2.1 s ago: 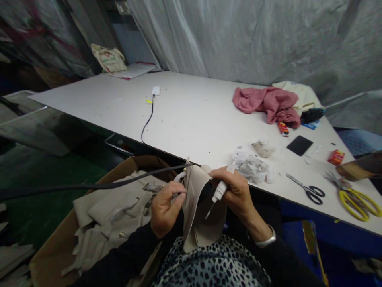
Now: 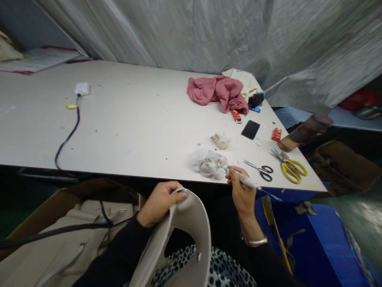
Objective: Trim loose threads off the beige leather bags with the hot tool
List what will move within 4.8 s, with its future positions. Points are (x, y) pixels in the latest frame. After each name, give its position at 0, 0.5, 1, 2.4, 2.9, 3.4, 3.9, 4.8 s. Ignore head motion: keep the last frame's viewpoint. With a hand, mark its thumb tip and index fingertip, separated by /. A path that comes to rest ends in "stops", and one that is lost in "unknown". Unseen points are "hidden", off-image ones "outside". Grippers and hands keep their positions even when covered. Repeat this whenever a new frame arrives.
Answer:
beige leather bag: (178, 243) (202, 234) (203, 220) (207, 209) (208, 206) (208, 205) (208, 206) (206, 208)
white-wrapped hot tool with metal tips: (245, 180) (261, 180) (239, 176) (229, 182) (230, 174) (230, 177) (231, 176) (238, 171)
left hand: (191, 196)/(186, 199) (206, 203)/(203, 208) (206, 196)/(201, 201) (207, 190)/(200, 197) stops
right hand: (233, 169)/(229, 169) (249, 168)/(245, 167) (235, 170)/(236, 166) (223, 175)/(223, 169) (228, 172)/(223, 166) (227, 174)/(223, 167) (229, 173)/(224, 167) (231, 165)/(230, 163)

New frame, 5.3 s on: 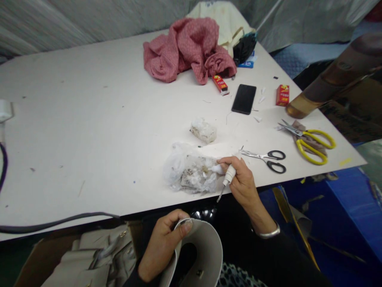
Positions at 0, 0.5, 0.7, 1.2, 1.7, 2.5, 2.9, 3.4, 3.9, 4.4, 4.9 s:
beige leather bag: (197, 255) (197, 264) (196, 267) (192, 275) outside outside outside outside outside outside outside
white-wrapped hot tool with metal tips: (230, 175) (255, 189) (260, 208) (236, 209) (242, 214) (230, 217) (223, 221) (242, 203) (231, 209) (221, 211) (216, 219)
left hand: (193, 223)/(189, 230) (194, 229)/(189, 234) (194, 228)/(189, 233) (193, 234)/(189, 236) (196, 242)/(192, 241) (198, 245)/(194, 248) (200, 249)/(194, 251) (185, 233)/(182, 234) (178, 236)/(175, 230) (179, 238)/(179, 231) (182, 233)/(180, 230)
right hand: (223, 166)/(218, 165) (245, 174)/(242, 156) (232, 190)/(225, 182) (212, 195)/(211, 191) (214, 207)/(212, 207) (207, 222)/(207, 226) (200, 225)/(200, 231) (218, 191)/(214, 189) (209, 197)/(206, 193) (199, 214)/(197, 217) (195, 220)/(194, 225)

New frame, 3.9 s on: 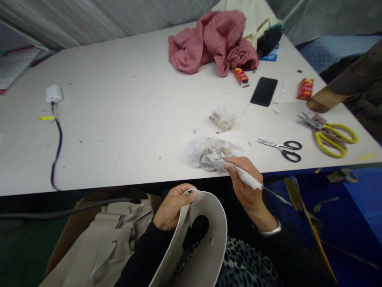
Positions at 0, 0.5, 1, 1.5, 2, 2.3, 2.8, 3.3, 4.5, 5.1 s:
beige leather bag: (196, 241) (196, 245) (198, 244) (195, 251) (153, 276) (155, 226) (155, 240) (160, 241) outside outside
white-wrapped hot tool with metal tips: (247, 177) (237, 181) (232, 187) (251, 220) (263, 224) (248, 251) (204, 225) (203, 221) outside (210, 241)
left hand: (200, 195)/(195, 195) (201, 196)/(198, 196) (202, 194)/(199, 196) (203, 198)/(198, 197) (138, 197)/(135, 190) (104, 226)/(101, 222) (117, 253)/(118, 248) (129, 264)/(126, 261) outside (187, 245)/(195, 228)
right hand: (228, 167)/(225, 164) (217, 182)/(214, 186) (214, 185)/(212, 190) (220, 211)/(216, 206) (241, 206)/(240, 202) (223, 236)/(224, 228) (191, 229)/(198, 217) (192, 219)/(199, 215) (186, 278)/(185, 264) (195, 233)/(199, 225)

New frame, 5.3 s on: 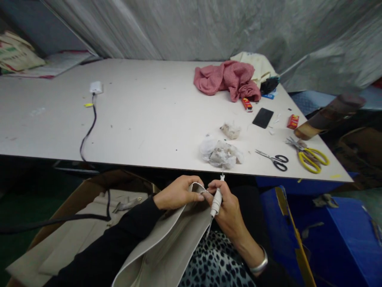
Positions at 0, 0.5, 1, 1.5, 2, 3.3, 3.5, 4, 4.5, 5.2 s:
beige leather bag: (167, 243) (192, 220) (193, 218) (191, 225) (192, 229) (184, 224) (183, 226) (183, 228) (184, 230) (184, 232)
white-wrapped hot tool with metal tips: (217, 200) (249, 172) (245, 169) (252, 170) (244, 182) (248, 166) (245, 164) (241, 179) (236, 181) (244, 202)
left hand: (204, 198)/(203, 193) (212, 186)/(210, 188) (214, 183)/(212, 185) (212, 185)/(212, 186) (215, 189)/(214, 188) (206, 182)/(203, 183) (205, 182)/(201, 182) (208, 185)/(204, 185) stops
right hand: (207, 193)/(209, 188) (236, 162)/(234, 159) (233, 160)/(231, 158) (237, 162)/(235, 161) (228, 178)/(225, 181) (237, 158)/(233, 158) (233, 157)/(230, 156) (225, 176)/(221, 179) (220, 177)/(216, 181) (225, 189)/(218, 184)

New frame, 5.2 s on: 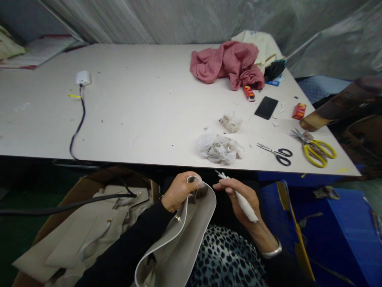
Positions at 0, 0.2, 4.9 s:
beige leather bag: (180, 235) (181, 239) outside
white-wrapped hot tool with metal tips: (244, 204) (224, 195) (184, 226)
right hand: (223, 190)/(216, 185) (214, 188)/(212, 184) (165, 223)/(176, 217)

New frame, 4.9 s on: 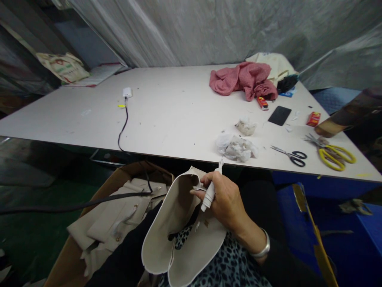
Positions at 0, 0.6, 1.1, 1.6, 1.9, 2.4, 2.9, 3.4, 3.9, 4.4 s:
beige leather bag: (184, 230) (184, 227) (189, 224) (198, 210) (201, 203) (207, 192) (211, 196) (212, 200) (212, 203) (211, 197)
white-wrapped hot tool with metal tips: (211, 192) (218, 194) (226, 182) (230, 171) (240, 168) (266, 164) (255, 157) (260, 163) (258, 167) (263, 168)
right hand: (196, 189)/(204, 185) (202, 187)/(209, 187) (211, 176)/(219, 175) (219, 169)/(226, 167) (228, 161)/(229, 160) (254, 153)/(252, 153) (244, 150)/(243, 149) (244, 158)/(239, 164) (241, 162)/(237, 169) (249, 161)/(242, 163)

